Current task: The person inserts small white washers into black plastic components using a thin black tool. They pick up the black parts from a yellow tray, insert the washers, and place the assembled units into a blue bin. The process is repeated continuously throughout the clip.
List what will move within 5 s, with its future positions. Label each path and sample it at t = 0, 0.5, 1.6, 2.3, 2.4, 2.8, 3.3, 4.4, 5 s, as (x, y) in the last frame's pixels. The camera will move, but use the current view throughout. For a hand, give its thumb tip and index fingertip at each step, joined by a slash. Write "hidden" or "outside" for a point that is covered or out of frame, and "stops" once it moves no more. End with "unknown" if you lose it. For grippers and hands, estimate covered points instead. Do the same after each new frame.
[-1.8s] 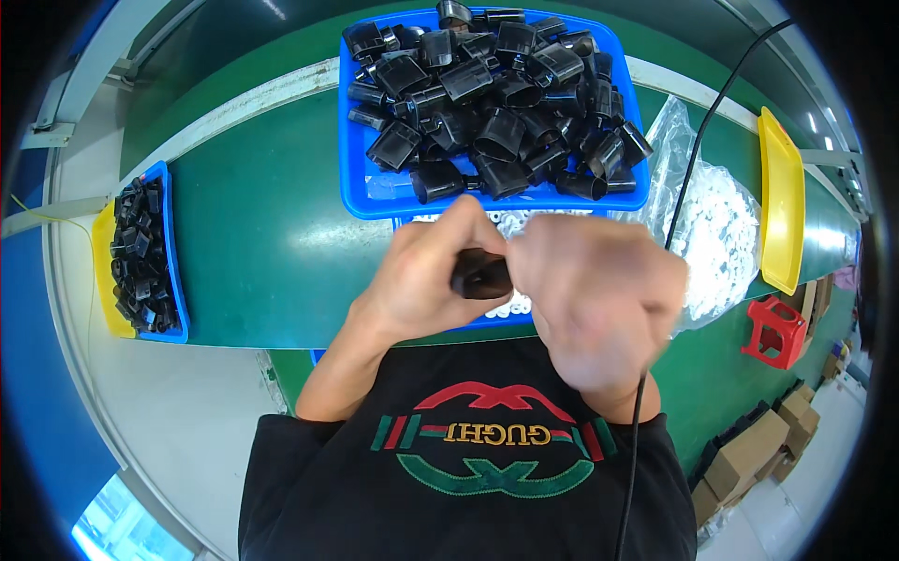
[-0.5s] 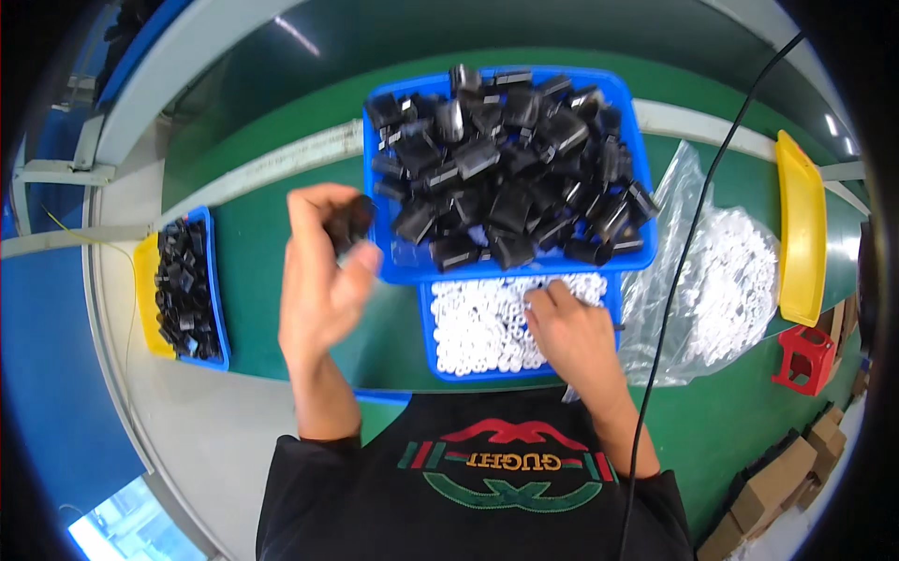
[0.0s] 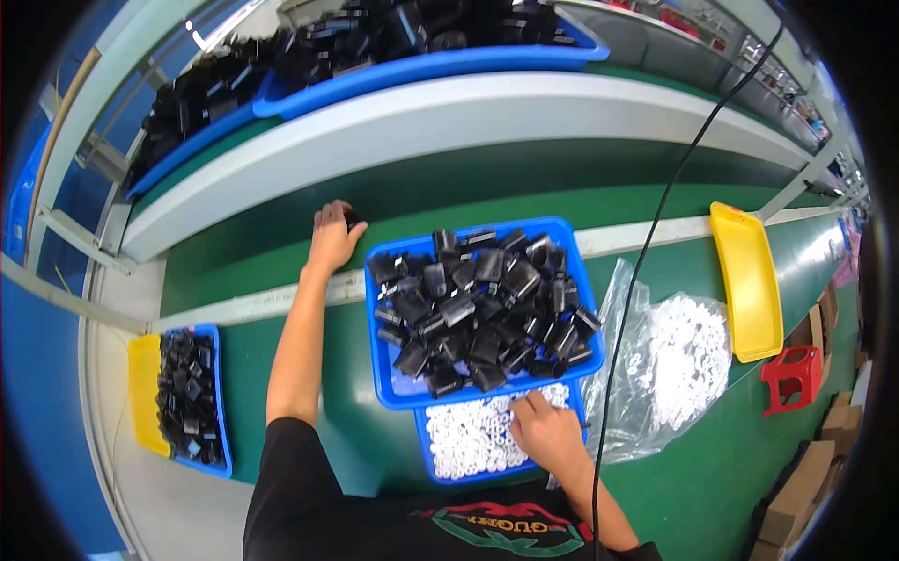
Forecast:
black plastic component: (350, 217) (510, 177) stops
black plastic component: hidden hidden (491, 430) (501, 430) (505, 430) (509, 436) (493, 451) (485, 447) (442, 443)
thin black tool: (584, 425) (581, 420) (555, 469) (546, 456) (542, 455) (546, 458) (534, 471) hidden (552, 435)
left hand: (362, 225)/(347, 208) (383, 263)/(361, 254) (493, 441)/(474, 401) (505, 450)/(481, 403) (509, 452)/(481, 406) (471, 440)/(446, 401) (490, 462)/(497, 406) (511, 455)/(489, 424) (468, 433)/(446, 419)
right hand: (518, 419)/(518, 409) (513, 417)/(513, 409) (517, 457)/(517, 439) (497, 453)/(509, 410) (497, 451)/(511, 405) (502, 453)/(512, 409) (502, 464)/(492, 421) (505, 483)/(537, 475) (559, 480)/(557, 487)

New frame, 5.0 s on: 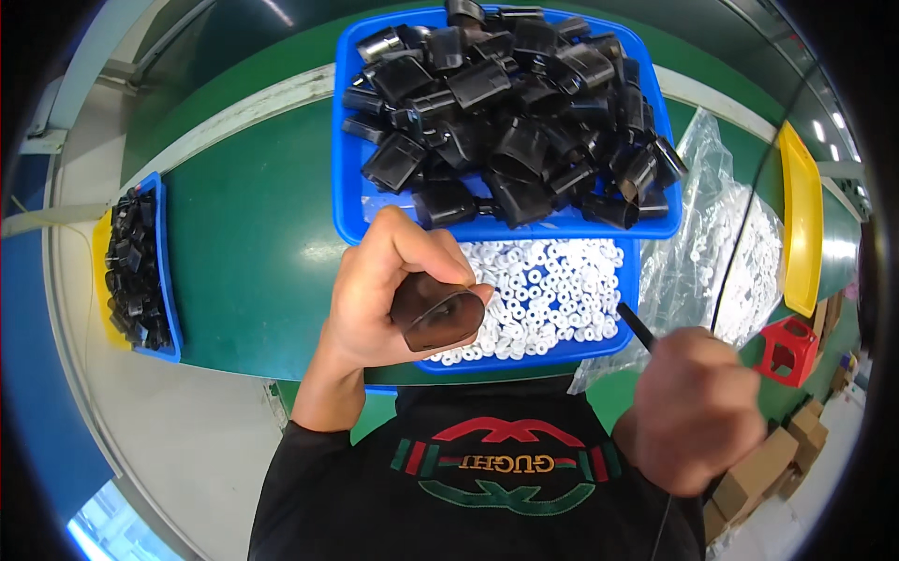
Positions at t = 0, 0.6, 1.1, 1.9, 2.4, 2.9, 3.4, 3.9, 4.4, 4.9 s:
black plastic component: (435, 311) (397, 304) (299, 34) (353, 13) (402, 1) stops
black plastic component: hidden hidden hidden (448, 20) (411, 24) (479, 315) (490, 333) (489, 335) (470, 358) (472, 362)
thin black tool: (636, 327) (642, 327) (634, 327) (630, 322) (636, 325) (591, 345) (572, 375) (573, 375) (564, 324) hidden
left hand: (480, 296)/(449, 267) (455, 310)/(398, 260) (320, 30)/(293, 24) (454, 16)/(427, 8) (417, 53)/(417, 17) (472, 332)/(477, 298) (473, 346)/(488, 316) (495, 357)/(505, 298) (480, 352)/(479, 338) (487, 373)/(494, 337)
right hand: (634, 415)/(634, 429) (551, 311)/(550, 294) (538, 316)/(535, 304) (534, 313)/(543, 311) (540, 312)/(546, 307) (564, 322)/(573, 301) (494, 373)/(509, 312) (500, 366)/(512, 317) (603, 402)/(603, 411) (593, 428)/(609, 440)

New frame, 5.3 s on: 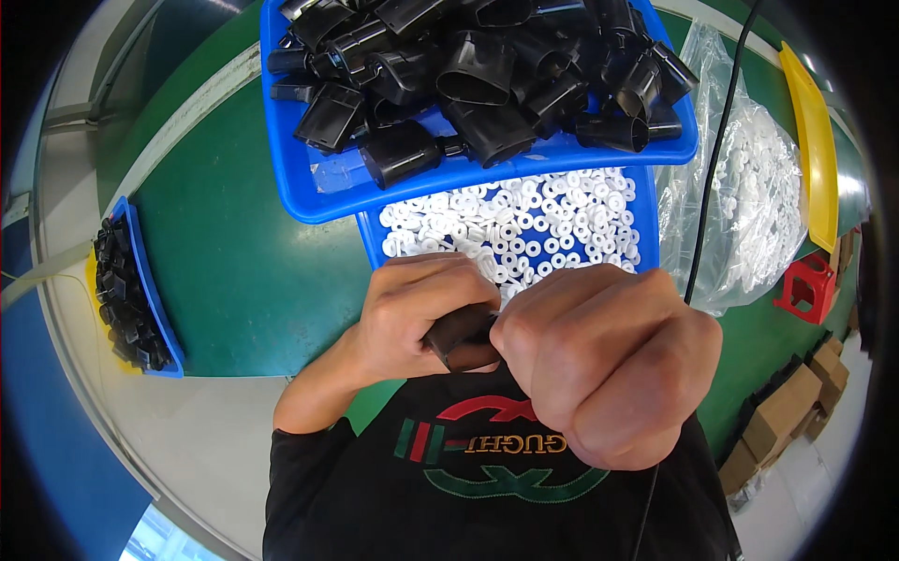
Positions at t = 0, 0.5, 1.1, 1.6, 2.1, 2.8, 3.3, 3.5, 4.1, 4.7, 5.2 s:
black plastic component: (462, 338) (441, 315) (329, 349) (222, 92) outside outside stops
black plastic component: hidden hidden hidden hidden hidden outside (500, 274) (503, 281) (493, 284) (501, 283) (529, 287)
thin black tool: hidden hidden hidden (678, 255) (675, 253) (674, 251) (636, 283) (616, 299) (561, 352) (561, 331) (585, 345)
small white washer: hidden hidden hidden hidden hidden hidden hidden hidden hidden (505, 269) (530, 282)
left hand: (493, 357)/(489, 305) (485, 327)/(466, 298) (365, 309)/(328, 317) (223, 89)/(221, 99) outside (558, 1)/outside (457, 274)/(498, 203) (493, 311)/(521, 252) (496, 312)/(489, 225) (502, 319)/(488, 213) (509, 340)/(509, 202)
right hand: (541, 445)/(597, 429) (490, 400)/(537, 402) (624, 295)/(623, 292) (569, 249)/(576, 230) (558, 250)/(570, 248) (576, 252)/(572, 239) (581, 257)/(577, 245) (594, 266)/(597, 250) (498, 327)/(497, 279) (497, 312)/(519, 249) (530, 311)/(533, 253)

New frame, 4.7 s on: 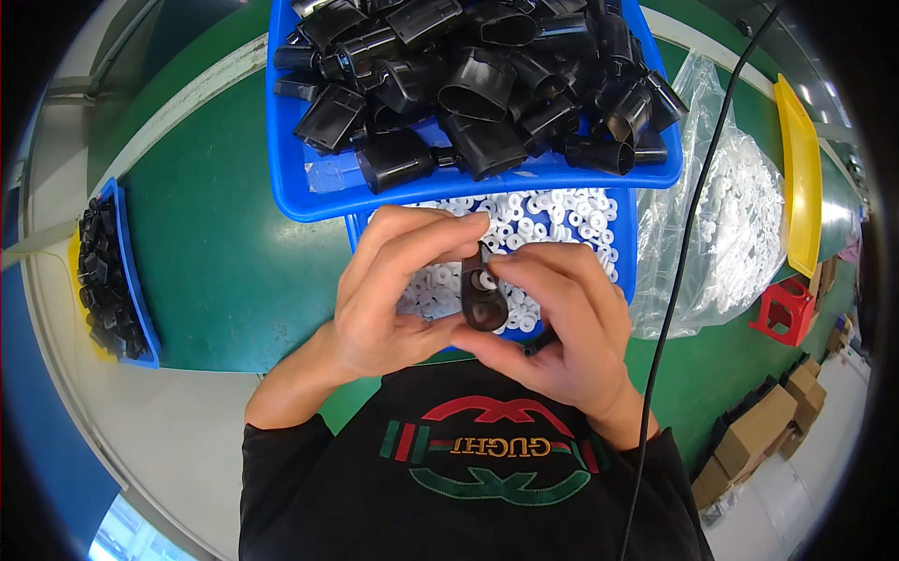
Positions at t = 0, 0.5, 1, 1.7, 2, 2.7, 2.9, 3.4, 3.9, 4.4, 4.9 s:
black plastic component: (483, 292) (511, 296) (501, 312) (485, 343) (462, 341) (457, 337) (454, 337) (451, 336) (395, 332) (239, 270) outside
thin black tool: (539, 341) (562, 355) (552, 362) (543, 383) (537, 387) hidden hidden hidden (606, 344) (639, 300) (651, 280)
small white washer: (487, 279) (512, 292) hidden hidden hidden hidden hidden hidden hidden (296, 238) hidden
left hand: (481, 328)/(476, 224) (487, 348)/(497, 215) (487, 363)/(498, 221) (490, 358)/(527, 239) (490, 348)/(518, 276) (478, 347)/(476, 307) (482, 347)/(477, 304) (480, 338)/(469, 303) (431, 300)/(435, 290) (368, 259)/(275, 198) outside
right hand: (477, 320)/(503, 260) (510, 320)/(517, 264) (503, 334)/(501, 277) (496, 364)/(482, 310) (496, 370)/(480, 319) (545, 440)/(583, 442) (537, 422)/(566, 440) (492, 408)/(518, 414) (706, 459)/(699, 460) (560, 241)/(567, 223) (555, 243)/(557, 230)

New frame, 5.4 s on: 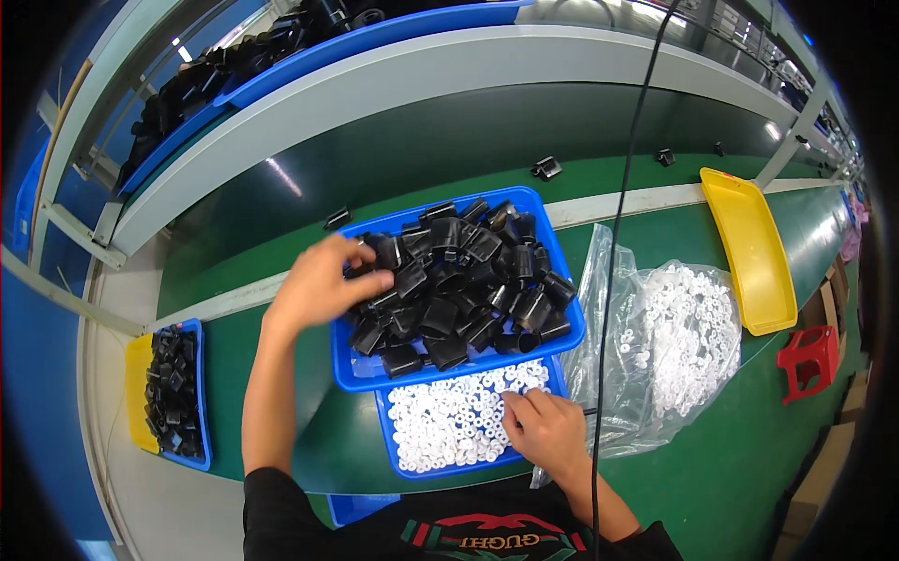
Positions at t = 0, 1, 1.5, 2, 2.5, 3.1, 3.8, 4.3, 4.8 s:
black plastic component: hidden (392, 381) (464, 442) (453, 440) (425, 426) (434, 428) (445, 429) (444, 433) (434, 445)
thin black tool: (590, 411) (585, 409) (584, 409) (555, 429) (510, 456) (508, 459) (507, 463) (504, 469) (491, 463)
left hand: (378, 280)/(365, 255) (387, 396)/(374, 352) (453, 453)/(475, 426) (453, 460)/(474, 428) (463, 451)/(465, 412) (447, 458)/(469, 406) (446, 467)/(468, 407) (448, 469)/(471, 410) (443, 471)/(453, 439)
right hand: (512, 409)/(509, 399) (501, 401)/(505, 393) (505, 400)/(507, 389) (522, 415)/(523, 411) (481, 441)/(477, 428) (469, 457)/(467, 418) (468, 460)/(465, 421) (467, 462)/(465, 430) (461, 459)/(459, 428)

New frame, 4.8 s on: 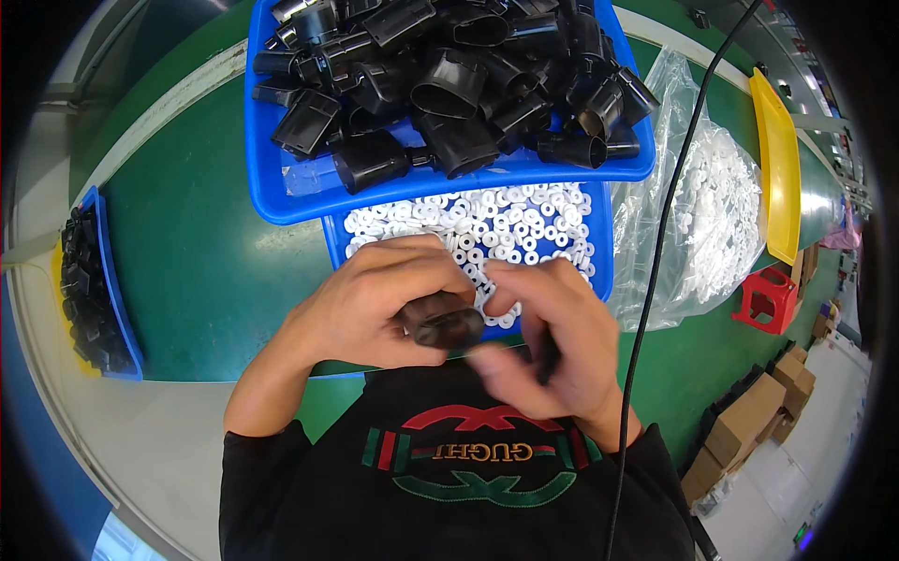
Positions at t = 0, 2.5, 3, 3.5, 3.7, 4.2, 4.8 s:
black plastic component: (442, 321) (219, 12) outside hidden hidden hidden hidden
black plastic component: hidden hidden hidden hidden hidden outside (474, 309)
thin black tool: (544, 359) (614, 262) (611, 264) (611, 265) (613, 265) (613, 264) (591, 305)
left hand: (440, 345)/(461, 299) (233, 24)/(216, 21) outside outside (430, 1)/outside (461, 5)/outside (464, 338)/(475, 280)
right hand: (486, 344)/(492, 293) (509, 260)/(509, 248) (507, 268)/(509, 245) (504, 269)/(504, 256) (505, 270)/(506, 252) (502, 268)/(505, 252) (524, 273)/(526, 246)

